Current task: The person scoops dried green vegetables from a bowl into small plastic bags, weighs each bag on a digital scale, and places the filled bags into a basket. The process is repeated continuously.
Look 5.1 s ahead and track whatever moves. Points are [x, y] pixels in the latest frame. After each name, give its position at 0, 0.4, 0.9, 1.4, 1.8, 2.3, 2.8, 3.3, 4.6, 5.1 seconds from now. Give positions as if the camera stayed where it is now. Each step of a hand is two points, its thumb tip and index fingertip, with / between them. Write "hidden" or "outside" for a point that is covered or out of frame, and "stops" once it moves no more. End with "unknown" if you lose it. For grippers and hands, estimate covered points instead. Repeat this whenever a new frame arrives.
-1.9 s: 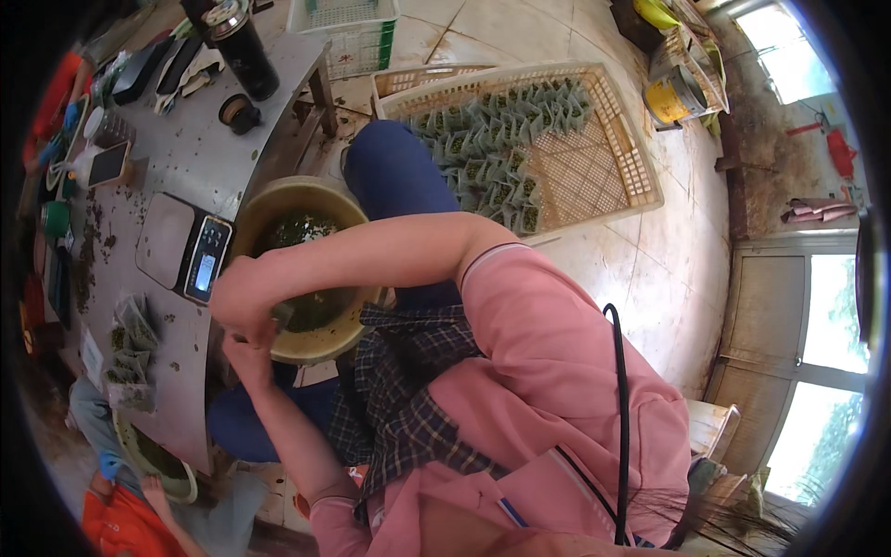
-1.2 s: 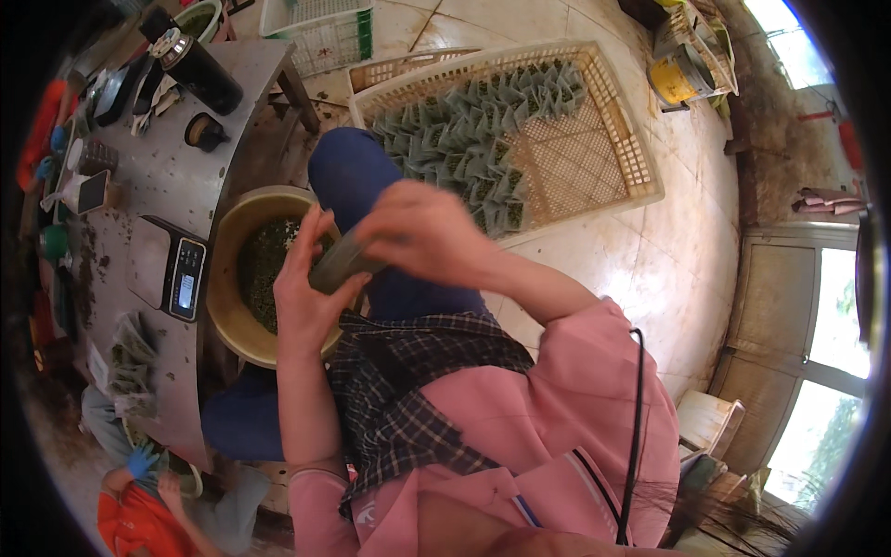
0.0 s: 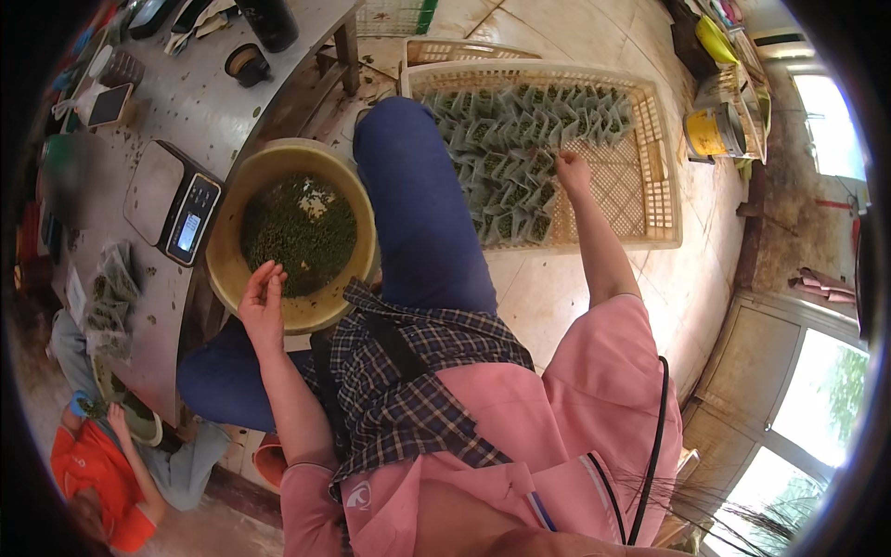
small plastic bag of greens: [553, 157] [556, 160] [569, 147] hidden hidden hidden hidden hidden hidden hidden
small plastic bag of greens: [109, 340] [109, 340] [109, 340] [109, 345] [130, 218] [162, 198] [162, 198] [162, 198] [156, 200] [199, 235]
left hand: [274, 276]/[271, 262] [282, 279]/[278, 266] [161, 301]/[152, 296] [98, 355]/[100, 353] [120, 223]/[119, 209] [155, 284]/[152, 267] [157, 279]/[158, 261] [160, 276]/[164, 258] [172, 263]/[153, 256] [218, 247]/[176, 229]
right hand: [557, 163]/[564, 154] [562, 165]/[572, 160] [560, 153]/[571, 148] [531, 124]/[529, 114] [296, 234]/[284, 231] [307, 268]/[312, 263] [295, 282]/[297, 281] [209, 204]/[207, 197] [179, 199]/[161, 200] [206, 239]/[198, 238]

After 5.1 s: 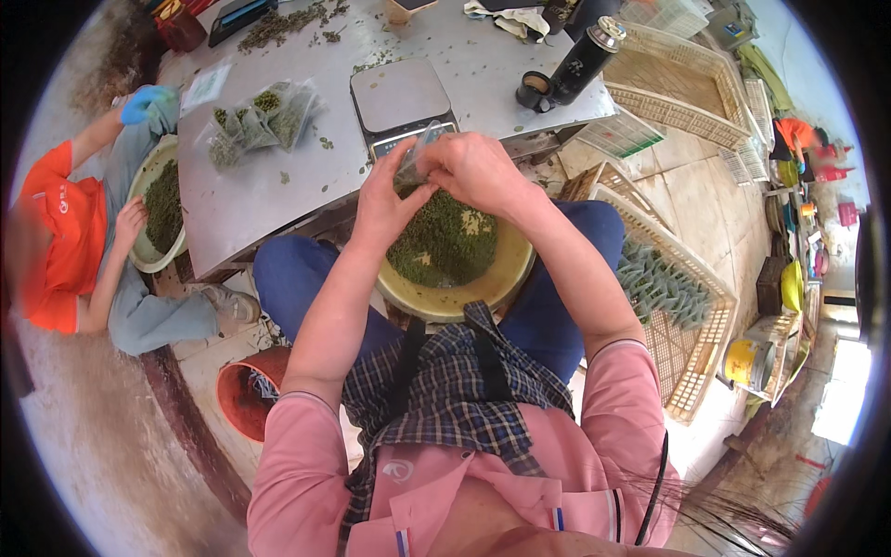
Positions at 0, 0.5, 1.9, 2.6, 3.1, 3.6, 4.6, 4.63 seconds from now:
small plastic bag of greens: [414, 163] [427, 185] [432, 206] [445, 216] [426, 218] [666, 298] hidden hidden
left hand: [427, 186]/[411, 141] [439, 205]/[424, 173] [447, 224]/[439, 192] [442, 232]/[439, 199] [438, 230]/[437, 208] [530, 239]/[542, 208] [202, 153]/[194, 156] [203, 153]/[198, 155]
right hand: [439, 173]/[432, 166] [450, 198]/[458, 185] [468, 205]/[463, 190] [462, 250]/[452, 233] [467, 252]/[465, 220] [681, 318]/[682, 315] [657, 273]/[660, 271] [658, 268]/[660, 264]

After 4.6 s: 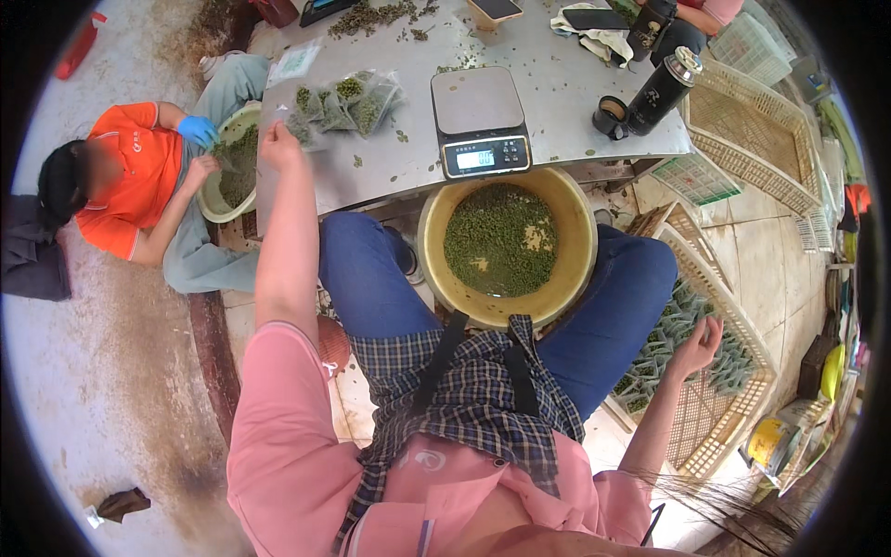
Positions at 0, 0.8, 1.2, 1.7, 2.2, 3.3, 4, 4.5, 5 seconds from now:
small plastic bag of greens: [298, 130] [468, 114] [468, 114] [468, 114] [468, 114] [468, 104] [471, 111] stops
left hand: [284, 124]/[279, 125] [403, 127]/[406, 105] [404, 135]/[408, 126] [407, 134]/[411, 125] [434, 135]/[440, 125] [486, 147]/[491, 136] [495, 201]/[503, 187] [490, 215]/[492, 206] [477, 203]/[475, 194]
right hand: [704, 320]/[707, 316] [496, 265]/[496, 257] [456, 268]/[462, 269] [472, 224]/[478, 211] [504, 159]/[508, 154] [499, 152]/[500, 154] [518, 214]/[517, 212] [504, 217]/[504, 215] [507, 200]/[509, 195]

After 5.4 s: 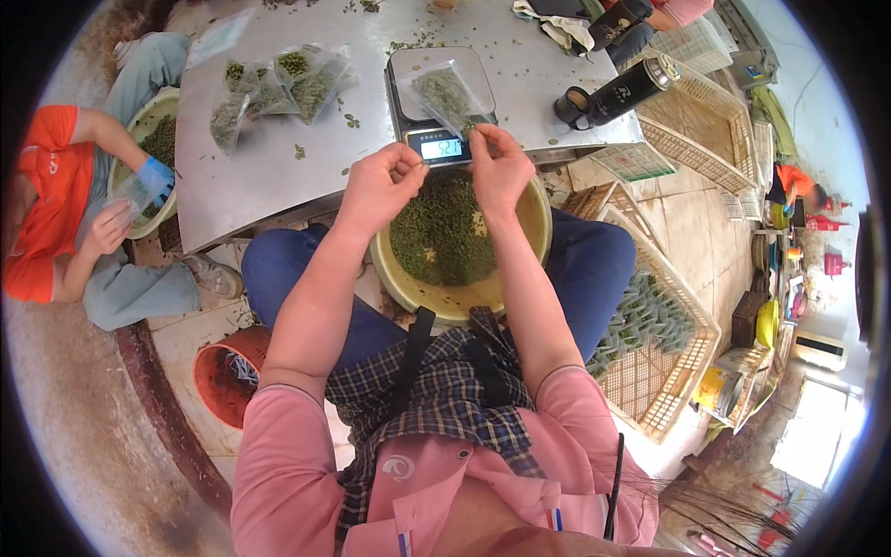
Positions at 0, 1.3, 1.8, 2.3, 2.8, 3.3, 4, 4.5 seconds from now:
small plastic bag of greens: [444, 96] [444, 96] [445, 94] [442, 92] [447, 96] [438, 113] [461, 230] [547, 266]
left hand: [421, 171]/[417, 169] [397, 148]/[398, 130] [447, 147]/[466, 131] [452, 135]/[466, 124] [361, 126]/[361, 99] [429, 134]/[413, 90] [481, 248]/[476, 218] [535, 290]/[555, 234]
right hand: [474, 136]/[480, 128] [474, 157]/[473, 133] [469, 143]/[472, 134] [513, 156]/[517, 155] [515, 191]/[520, 173] [463, 128]/[459, 122] [482, 252]/[481, 238] [566, 288]/[582, 256]

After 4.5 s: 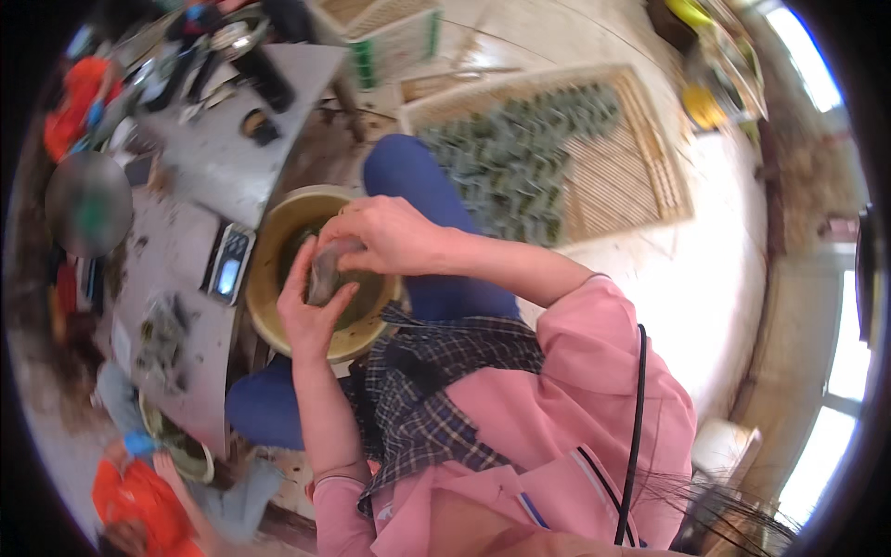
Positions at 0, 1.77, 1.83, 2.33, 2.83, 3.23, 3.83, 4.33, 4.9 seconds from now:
small plastic bag of greens: [329, 269] hidden hidden [575, 169] [585, 163] hidden hidden hidden hidden
small plastic bag of greens: hidden [161, 383] [161, 378] [132, 332] [151, 292] [181, 265] stops
left hand: [352, 285]/[312, 239] [142, 385]/[141, 389] [137, 389]/[138, 392] [111, 334]/[108, 324] [137, 296]/[135, 289] [166, 284]/[156, 267] [340, 455]/[330, 408] [230, 428]/[225, 397] [184, 289]/[174, 277]
right hand: [352, 268]/[332, 234] [582, 149]/[604, 150] [577, 153]/[603, 151] [577, 171]/[594, 170] [602, 156]/[600, 160] [558, 145]/[563, 133] [328, 279]/[313, 270] [325, 279]/[324, 277] [214, 239]/[205, 231]

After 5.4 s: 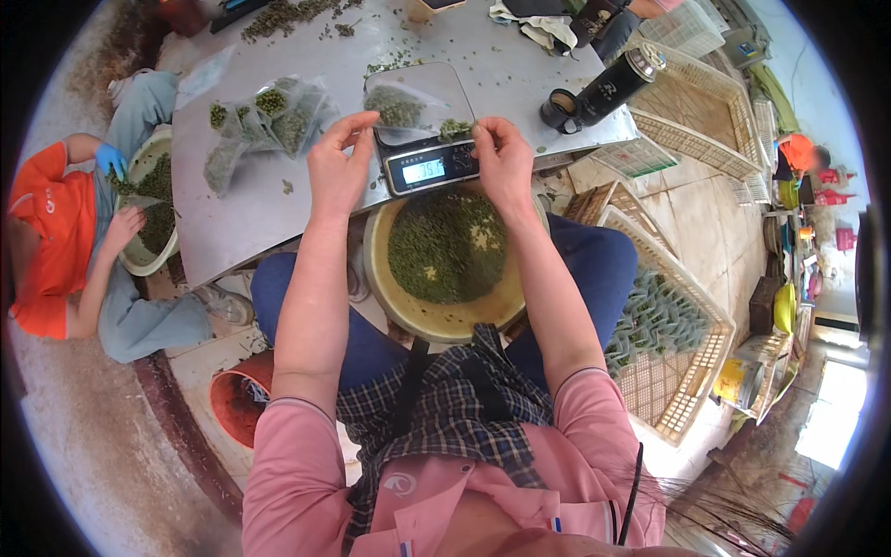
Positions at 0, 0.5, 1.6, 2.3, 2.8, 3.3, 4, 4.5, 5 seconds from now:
small plastic bag of greens: [398, 107] [398, 107] [398, 107] [397, 110] [397, 110] [410, 179] [602, 290] [670, 371] hidden
pinch of green vegetables: [454, 130] [463, 211] [444, 221] hidden hidden hidden hidden hidden hidden
left hand: [367, 132]/[373, 116] [450, 206]/[453, 194] [436, 226]/[438, 209] [393, 173]/[397, 154] [388, 173]/[393, 158] [435, 196]/[418, 161] [574, 299]/[592, 258] [518, 251]/[526, 233] [436, 227]/[437, 212]
right hand: [476, 130]/[477, 128] [481, 202]/[480, 202] [476, 144]/[475, 132] [442, 141]/[439, 127] [447, 139]/[440, 126] [445, 196]/[446, 179] [616, 311]/[643, 282] [666, 371]/[662, 379] [683, 372]/[682, 360]

